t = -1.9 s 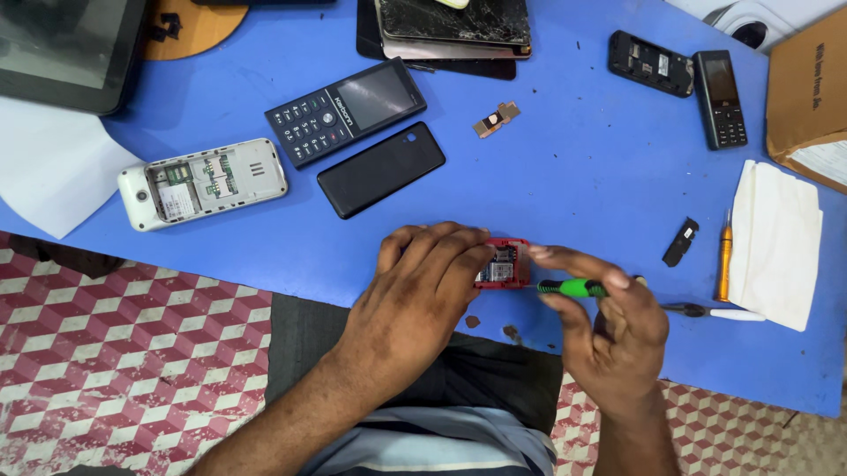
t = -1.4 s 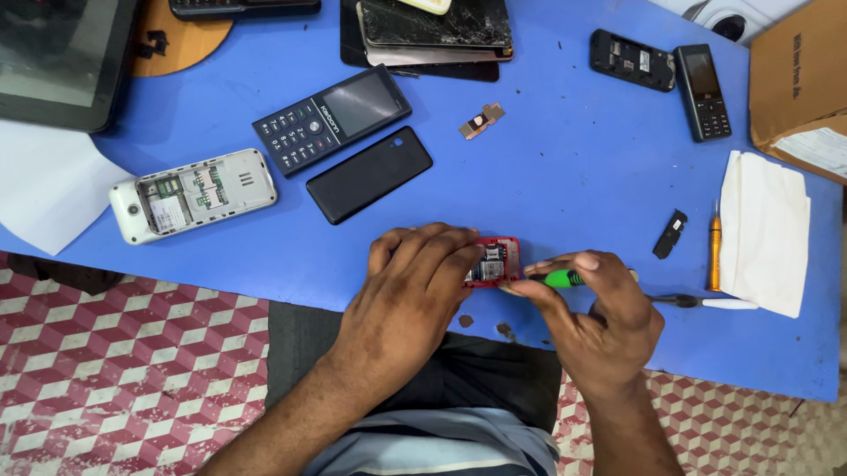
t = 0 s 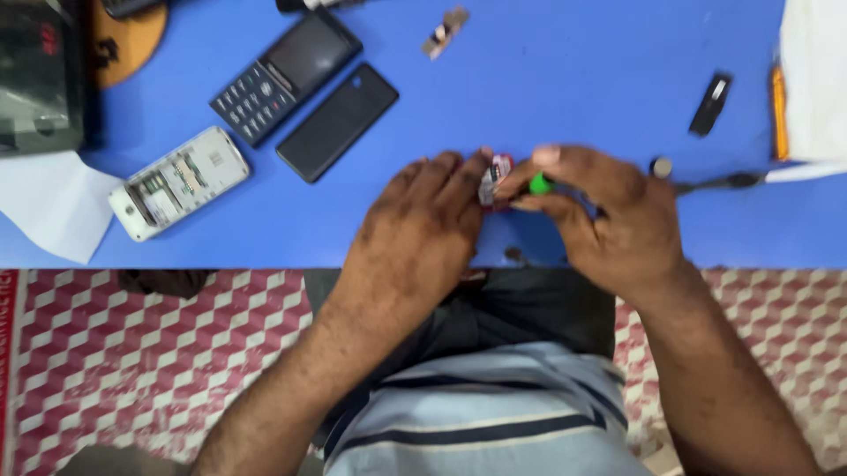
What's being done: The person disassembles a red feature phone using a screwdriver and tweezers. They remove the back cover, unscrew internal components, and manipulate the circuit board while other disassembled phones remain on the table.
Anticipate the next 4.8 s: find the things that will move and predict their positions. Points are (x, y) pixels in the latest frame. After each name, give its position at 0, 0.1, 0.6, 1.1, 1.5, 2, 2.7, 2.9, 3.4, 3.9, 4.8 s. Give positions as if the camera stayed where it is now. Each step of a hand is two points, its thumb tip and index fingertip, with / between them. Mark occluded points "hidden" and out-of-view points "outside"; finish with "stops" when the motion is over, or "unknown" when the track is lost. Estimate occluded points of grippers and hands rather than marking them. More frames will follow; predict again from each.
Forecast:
red feature phone: (484, 185) (487, 184) (492, 185) (476, 190) (486, 175) (477, 134) (492, 132) (484, 134) (489, 165) (478, 154) (473, 153)
green and black screwdriver: (539, 184) (546, 181) (565, 181) (705, 173) (703, 145) (701, 148) (710, 160) (704, 156) (702, 147) (755, 134) outside
left hand: (465, 224)/(474, 186) (473, 242)/(477, 183) (486, 214)/(491, 181) (469, 231)/(480, 201) (489, 210)/(495, 165) (516, 172)/(537, 142) (486, 149)/(499, 131) (484, 133)/(479, 90) (499, 155)/(499, 123) (492, 173)/(484, 117) (450, 197)/(441, 126)
right hand: (522, 204)/(538, 155) (512, 200)/(553, 143) (524, 199)/(575, 143) (661, 165)/(816, 141) (661, 147)/(664, 193) (657, 140)/(659, 182) (668, 153)/(664, 174) (668, 154)/(668, 166) (665, 155)/(762, 113) (742, 128)/(837, 96) outside

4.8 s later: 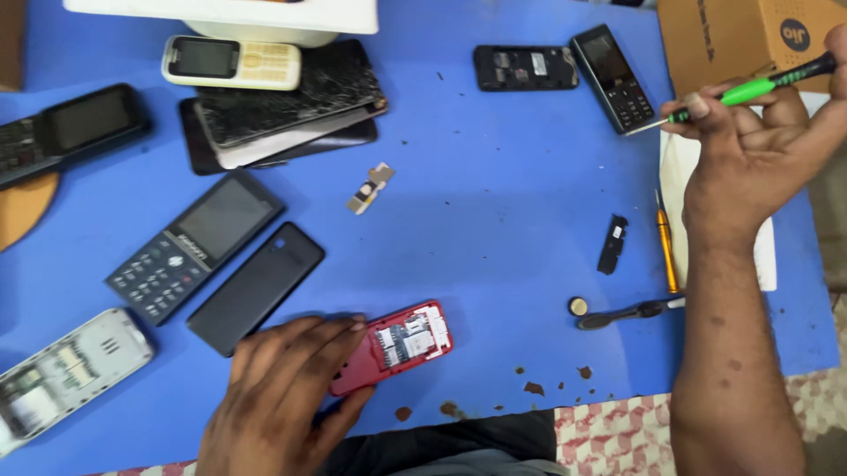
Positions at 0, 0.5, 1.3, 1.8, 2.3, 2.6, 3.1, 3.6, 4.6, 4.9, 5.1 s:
red feature phone: (389, 346) (386, 353) (405, 350) (413, 352) (417, 355) (416, 355) (412, 355) (412, 358) (415, 349) stops
green and black screwdriver: (738, 95) (738, 108) (692, 131) (713, 123) (687, 133) (692, 130) (667, 132) (677, 140) (578, 237) (565, 239) (582, 247)
left hand: (368, 393)/(352, 327) (380, 404)/(354, 324) (395, 390)/(363, 340) (402, 392)/(364, 344) (404, 397)/(363, 346) (406, 397)/(360, 350) (403, 399)/(358, 348) (401, 398)/(357, 351) (359, 431)/(336, 337) (358, 436)/(312, 325) (343, 433)/(288, 320)
right hand: (700, 115)/(817, 65) (704, 131)/(796, 68) (667, 140)/(737, 80) (685, 150)/(777, 95) (663, 138)/(675, 136) (679, 133)/(669, 136) (648, 143)/(640, 155) (672, 126)/(656, 149) (563, 240)/(575, 254) (579, 239)/(557, 246) (572, 247)/(568, 237)

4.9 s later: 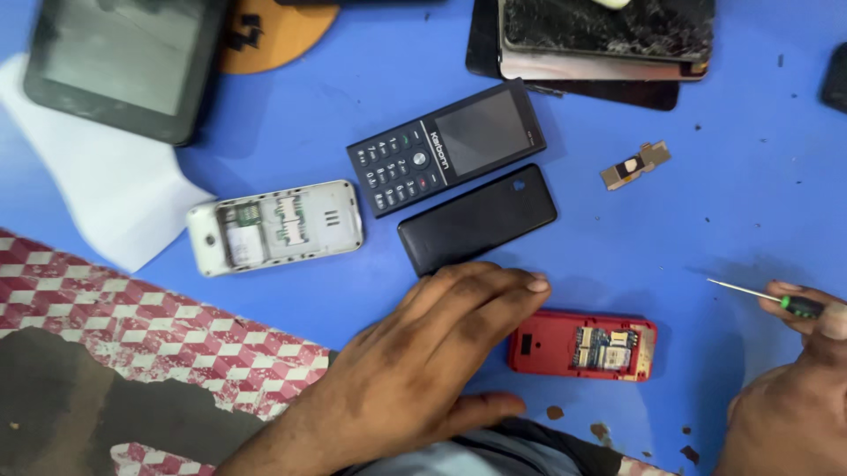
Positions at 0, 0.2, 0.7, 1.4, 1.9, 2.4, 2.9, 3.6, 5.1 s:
red feature phone: (581, 345) (581, 345) (581, 345) (581, 345) (607, 339) (597, 342) (586, 333) (597, 341) (597, 341)
green and black screwdriver: (810, 308) (793, 318) outside outside outside (737, 359) (702, 356) (719, 379) (647, 428)
left hand: (518, 415)/(539, 289) (519, 413)/(523, 273) (472, 328)/(494, 319) (496, 370)/(501, 330) (545, 379)/(539, 297) (550, 365)/(544, 312) (534, 352)/(527, 327) (542, 358)/(540, 338) (534, 362)/(541, 348)
right hand: (840, 320)/(787, 310) (782, 312)/(777, 296) (836, 318)/(835, 332) (831, 289)/(815, 307) (827, 304)/(806, 317) (691, 352)/outside (663, 356)/(820, 365) (678, 375)/(669, 402) (622, 405)/(563, 384)

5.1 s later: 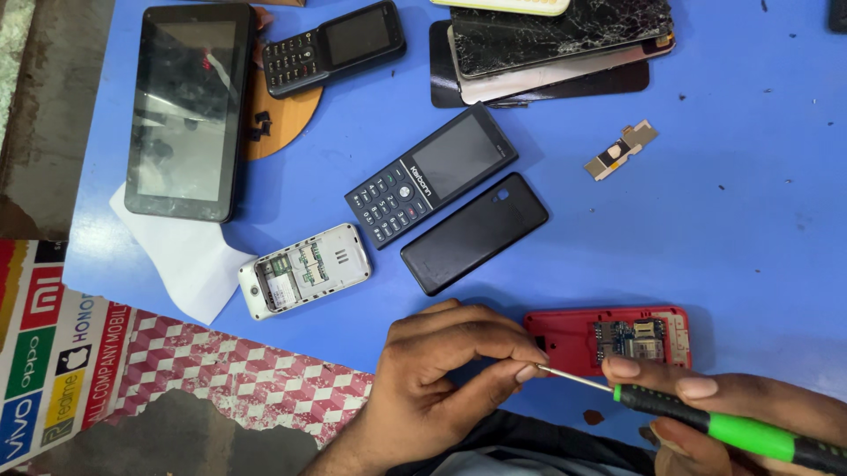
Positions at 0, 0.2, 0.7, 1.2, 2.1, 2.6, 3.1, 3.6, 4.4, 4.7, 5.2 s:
green and black screwdriver: (731, 430) (724, 435) (729, 435) (725, 429) (708, 403) (740, 356) (706, 281) (705, 299) (638, 309) (718, 300) (704, 296)
left hand: (529, 370)/(531, 356) (533, 373)/(532, 357) (533, 371)/(534, 360) (533, 367)/(530, 354) (535, 358)/(526, 347) (538, 392)/(504, 296) (442, 312)/(440, 310) (444, 310)/(439, 305) (546, 355)/(508, 350) (553, 359)/(499, 378) (555, 363)/(499, 381)
right hand: (693, 404)/(623, 384) (699, 424)/(634, 375) (693, 448)/(674, 382) (685, 425)/(676, 379) (663, 370)/(695, 349) (689, 342)/outside (672, 286)/outside (657, 294)/(686, 296) (579, 294)/(589, 266) (671, 302)/(685, 302) (658, 286)/(668, 271)

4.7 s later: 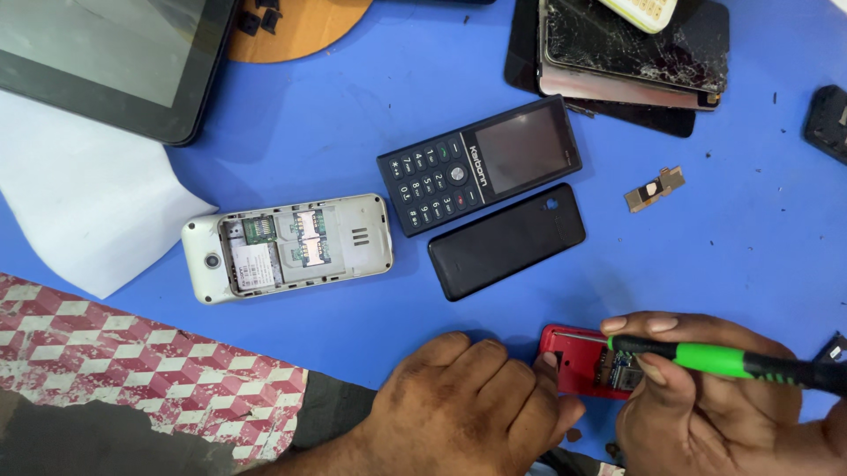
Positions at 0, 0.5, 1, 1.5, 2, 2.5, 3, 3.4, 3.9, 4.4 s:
red feature phone: (603, 365) (606, 366) (602, 366) (594, 366) (579, 364) (605, 378) (596, 379) (586, 381) (572, 380) (578, 379)
green and black screwdriver: (699, 357) (702, 355) (684, 369) (669, 377) (632, 372) (638, 374) (647, 380) (639, 381) (616, 380) (619, 371)
left hand: (574, 400)/(511, 416) (577, 405)/(511, 419) (576, 408)/(508, 420) (577, 407)/(509, 419) (569, 400)/(531, 397) (566, 412)/(532, 409) (567, 426)/(540, 405) (566, 429)/(545, 406) (558, 421)/(528, 411) (568, 430)/(555, 401)
right hand: (658, 352)/(666, 353) (658, 339)/(669, 327) (644, 351)/(658, 347) (627, 349)/(679, 336) (603, 368)/(651, 328) (604, 364)/(746, 341) (601, 391)/(687, 376) (594, 373)/(663, 355) (546, 364)/(633, 360) (566, 366)/(636, 345)

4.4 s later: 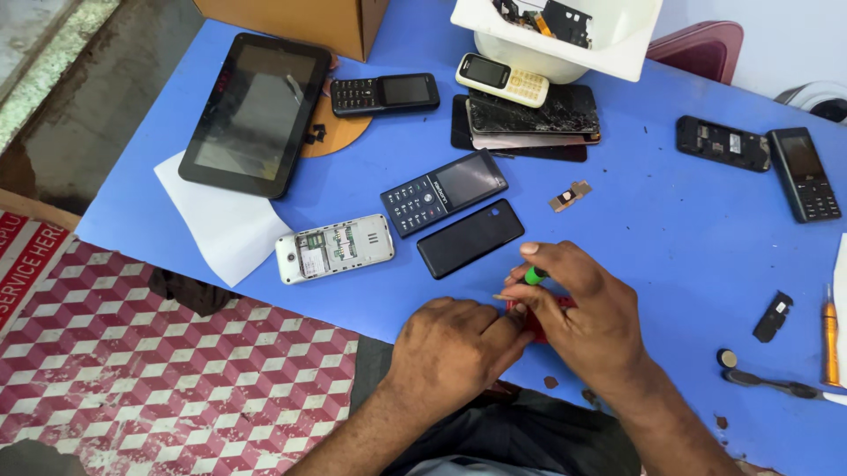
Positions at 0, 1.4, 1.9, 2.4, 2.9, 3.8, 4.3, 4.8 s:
red feature phone: (541, 321) (542, 323) (539, 322) (540, 324) (541, 322) (525, 322) (517, 322) (556, 327)
green and black screwdriver: (533, 275) (539, 274) (539, 284) (534, 292) (539, 286) (524, 283) (516, 282) (520, 267)
left hand: (530, 342)/(516, 322) (526, 340)/(508, 324) (527, 340)/(504, 329) (525, 341)/(498, 336) (526, 350)/(500, 335) (515, 339)/(499, 339) (521, 349)/(496, 344) (519, 350)/(507, 327)
right hand: (511, 289)/(526, 246) (527, 280)/(538, 245) (526, 288)/(536, 255) (525, 292)/(536, 266) (527, 290)/(536, 259) (513, 292)/(526, 271) (524, 289)/(527, 249) (634, 234)/(680, 167)

